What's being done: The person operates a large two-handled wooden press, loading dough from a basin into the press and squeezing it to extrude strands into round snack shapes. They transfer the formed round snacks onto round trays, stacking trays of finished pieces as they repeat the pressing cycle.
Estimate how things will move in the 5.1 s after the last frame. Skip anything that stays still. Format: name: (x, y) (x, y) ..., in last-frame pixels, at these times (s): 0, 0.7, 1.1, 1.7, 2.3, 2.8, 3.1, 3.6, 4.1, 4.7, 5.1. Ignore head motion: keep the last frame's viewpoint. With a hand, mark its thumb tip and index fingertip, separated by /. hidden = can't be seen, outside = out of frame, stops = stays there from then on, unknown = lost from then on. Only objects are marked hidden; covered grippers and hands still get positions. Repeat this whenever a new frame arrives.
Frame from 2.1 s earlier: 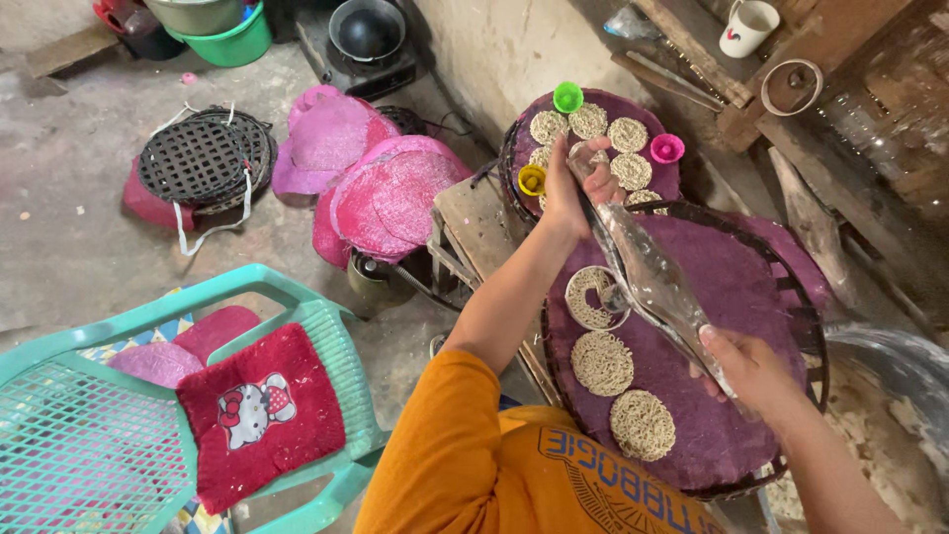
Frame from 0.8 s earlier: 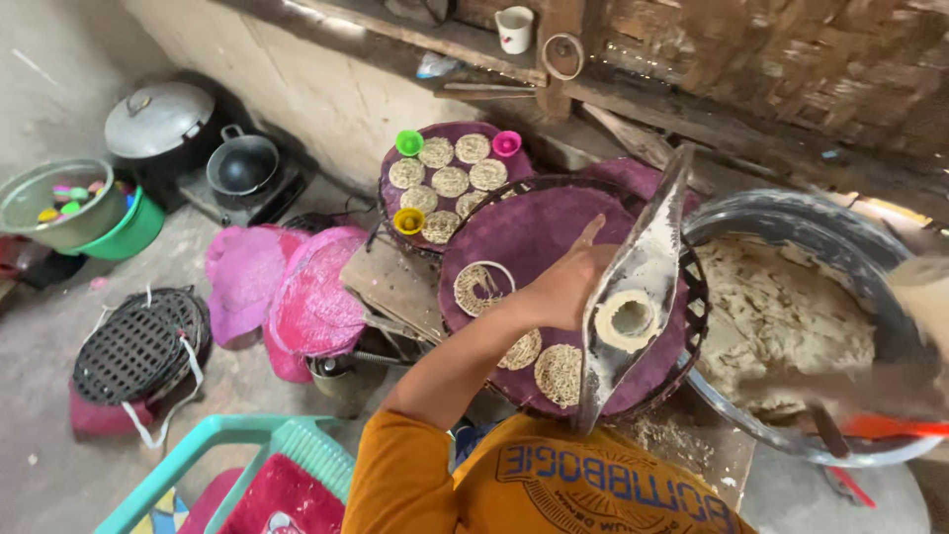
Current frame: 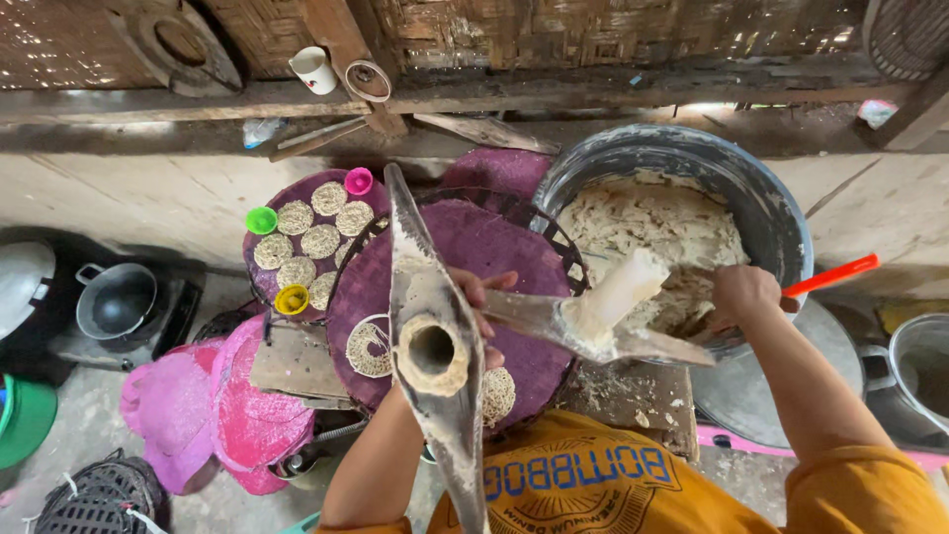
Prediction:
wooden press base with metal barrel: (433, 350) (473, 347) (633, 290) (616, 261) (633, 267) (580, 236) (622, 256) (615, 256) (613, 237) (589, 223) (580, 219)
wooden press plunger with handles: (596, 323) (582, 345) (671, 321) (651, 317) (661, 315) (638, 317) (656, 310) (649, 318) (661, 326) (639, 326) (632, 339)
wooden dough spatula: (709, 326) (689, 290) (792, 257) (738, 255) (729, 256) (744, 240) (756, 222) (708, 255) (673, 254) (680, 260) (672, 279)
left hand: (491, 357)/(474, 333) (511, 375)/(512, 318) (628, 307)/(633, 264) (608, 266)/(599, 240) (613, 267)/(607, 251) (602, 244)/(601, 214) (617, 264)/(610, 237) (600, 261)/(592, 241) (619, 242)/(606, 209) (600, 233)/(589, 211) (584, 235)/(569, 213)
right hand: (716, 305)/(719, 293) (735, 305)/(730, 298) (858, 276)/(816, 261) (818, 275)/(792, 234) (783, 263)/(763, 241) (807, 240)/(811, 203) (814, 224)/(807, 207) (763, 266)/(732, 238) (715, 287)/(715, 269) (710, 280)/(713, 263) (722, 296)/(722, 280)

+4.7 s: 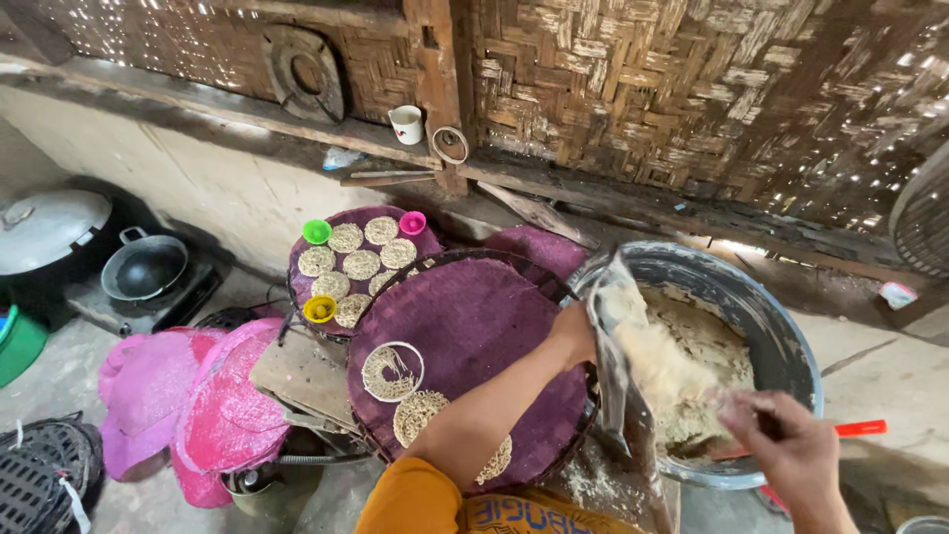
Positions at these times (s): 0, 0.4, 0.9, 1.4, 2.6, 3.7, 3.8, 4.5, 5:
wooden press base with metal barrel: (614, 323) (606, 318) (469, 329) (451, 379) (507, 386) (429, 387) (424, 381) (404, 330) (285, 389)
wooden press plunger with handles: (641, 438) (631, 449) (611, 416) (529, 352) (508, 335) (466, 378) (457, 373) (439, 335) (256, 353)
wooden dough spatula: (694, 383) (681, 400) (719, 433) (719, 433) (719, 433) (719, 433) (719, 433) (719, 433) hidden
left hand: (623, 336)/(615, 313) (606, 333)/(596, 310) (502, 348)/(509, 281) (462, 398)/(464, 355) (386, 282)/(392, 199) (374, 258)/(396, 258) (368, 253)/(389, 255) (416, 355)/(417, 298) (266, 343)/(304, 311)
right hand: (722, 408)/(727, 393) (729, 430)/(731, 414) (658, 394)/(589, 400) (532, 411)/(543, 303) (567, 421)/(569, 402) (517, 461)/(538, 454) (503, 459)/(517, 449) (449, 421)/(456, 376) (407, 428)/(434, 368)

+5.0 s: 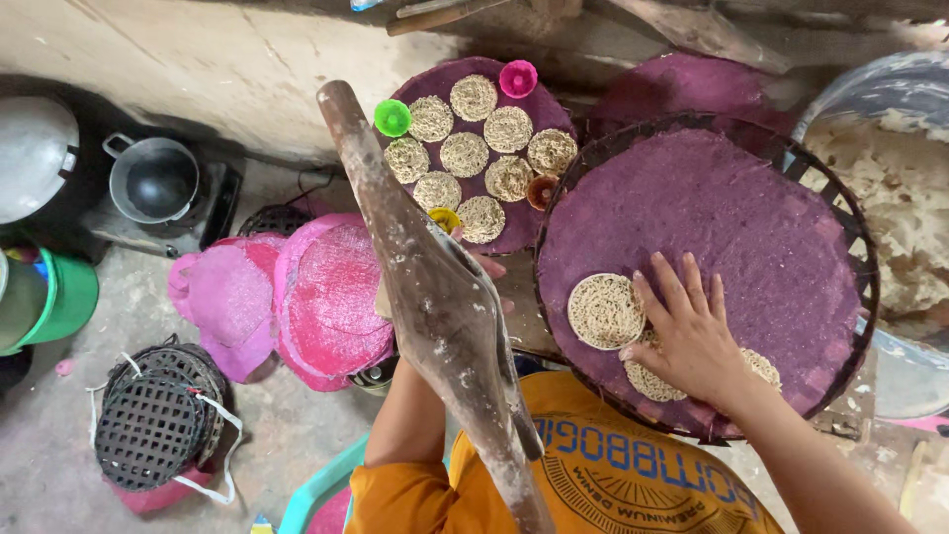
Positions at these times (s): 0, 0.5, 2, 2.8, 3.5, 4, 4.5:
wooden press base with metal barrel: (497, 349) (512, 349) (527, 382) (534, 394) stops
wooden press plunger with handles: (442, 311) (458, 304) (468, 301) (473, 300) stops
white plastic ring mold: (607, 310) (607, 310) (607, 310) (607, 310) (609, 309) (612, 303) (624, 291)
left hand: (458, 301)/(469, 242) (472, 293)/(491, 243) (473, 274)/(498, 241) (472, 272)/(499, 238) (482, 270)/(500, 225) (482, 266)/(503, 220) (478, 264)/(501, 216)
right hand: (623, 352)/(640, 278) (622, 346)/(627, 272) (624, 331)/(632, 269) (627, 346)/(624, 280) (640, 286)/(651, 282) (644, 282)/(653, 275) (655, 269)/(666, 265)

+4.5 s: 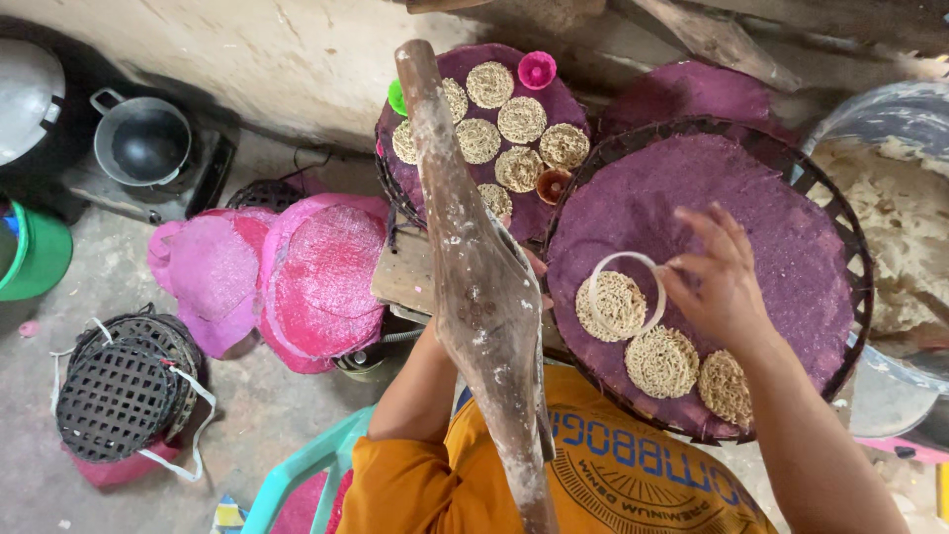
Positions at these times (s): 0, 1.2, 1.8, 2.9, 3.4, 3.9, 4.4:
wooden press base with metal barrel: (540, 389) (620, 223) (628, 227) (628, 226) (646, 182) hidden hidden
wooden press plunger with handles: (485, 291) (690, 197) (685, 205) (663, 218) (684, 172) (452, 263) (441, 304)
white plastic ring mold: (627, 294) (596, 238) (596, 238) (596, 238) (596, 238) (598, 236) (638, 218)
left hand: (489, 256)/(512, 209) (520, 61)/(599, 14) (521, 29)/outside (530, 42)/(594, 27) (635, 209)/(643, 144) (486, 231)/(470, 197) (487, 269)/(470, 234)
right hand: (658, 275)/(669, 271) (758, 259)/(663, 266) (735, 240)/(697, 265) (713, 269)/(704, 275) (728, 235)/(692, 241) (633, 221)/(648, 218) (674, 216)/(684, 211)

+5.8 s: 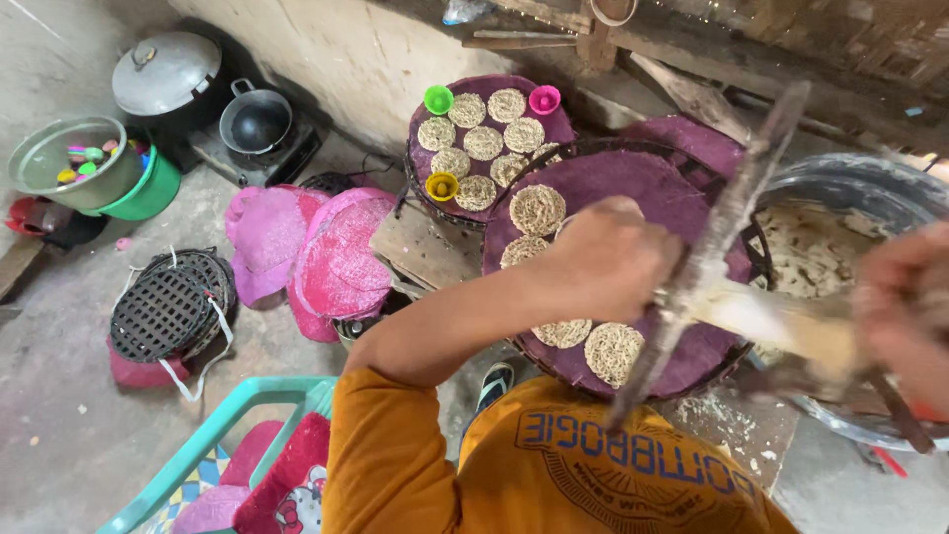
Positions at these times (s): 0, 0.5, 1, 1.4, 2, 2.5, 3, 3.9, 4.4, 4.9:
wooden press base with metal barrel: (700, 267) (748, 227) (789, 252) (671, 275) (629, 275) (753, 295) (828, 323) (821, 307) (785, 248) (808, 295)
wooden press plunger with handles: (823, 338) outside outside (883, 291) (823, 292) (801, 360) (852, 367) (831, 356) (814, 353) (828, 354)
wooden dough spatula: (897, 412) (897, 412) (869, 406) (847, 401) (810, 382) outside outside outside outside outside
left hand: (643, 278)/(637, 255) (766, 220)/(815, 134) (817, 221)/(871, 144) (687, 251)/(702, 186) (689, 294)/(688, 226) (768, 317)/(769, 262) (816, 325)/(837, 295) (801, 310)/(805, 280) (811, 266)/(826, 242) (790, 302)/(807, 276)
right hand: (836, 279)/(860, 268) outside outside (852, 390)/(860, 375) (802, 374)/(811, 358) outside outside outside outside outside

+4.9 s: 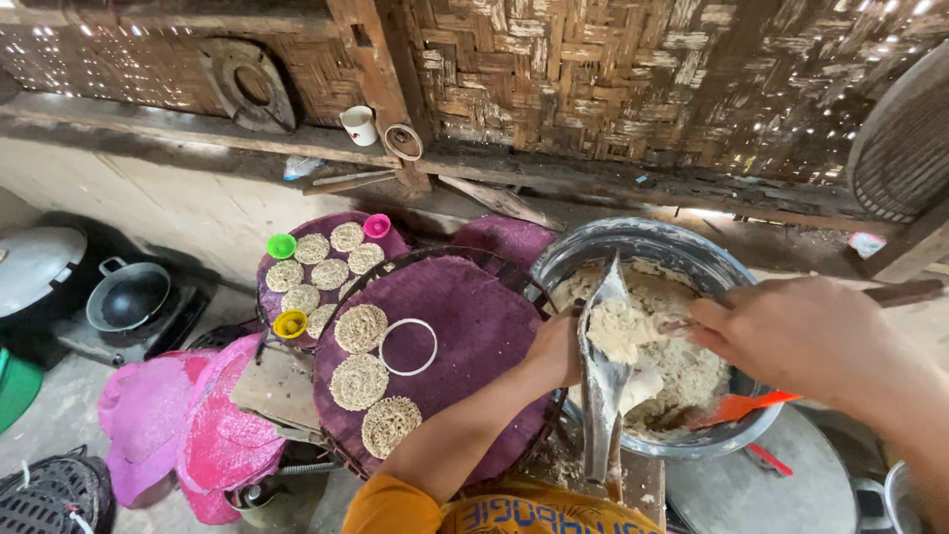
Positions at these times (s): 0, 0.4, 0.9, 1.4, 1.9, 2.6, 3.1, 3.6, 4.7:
wooden press base with metal barrel: (607, 344) (581, 326) (582, 313) (580, 301) (574, 305) (630, 312) (575, 294) (383, 326) (425, 345)
wooden press plunger with handles: (638, 392) (613, 400) (618, 394) (630, 399) (607, 408) (633, 403) (601, 395) (525, 374) (429, 310)
wooden dough spatula: (697, 326) (690, 337) (663, 353) (641, 381) (664, 368) (729, 314) (748, 325) (616, 418) hidden
left hand: (596, 354)/(601, 328) (580, 332)/(582, 300) (596, 325)/(587, 290) (587, 312)/(587, 290) (579, 317)/(573, 290) (628, 327)/(626, 310) (591, 300)/(600, 280) (400, 341)/(413, 293) (428, 363)/(417, 340)
right hand: (701, 345)/(720, 323) (752, 368)/(723, 332) (704, 381)/(706, 367) (681, 385)/(692, 374) (697, 384)/(701, 367) (768, 347)/(770, 338) (790, 351)/(809, 344) (577, 391)/(512, 379) (467, 371)/(462, 309)

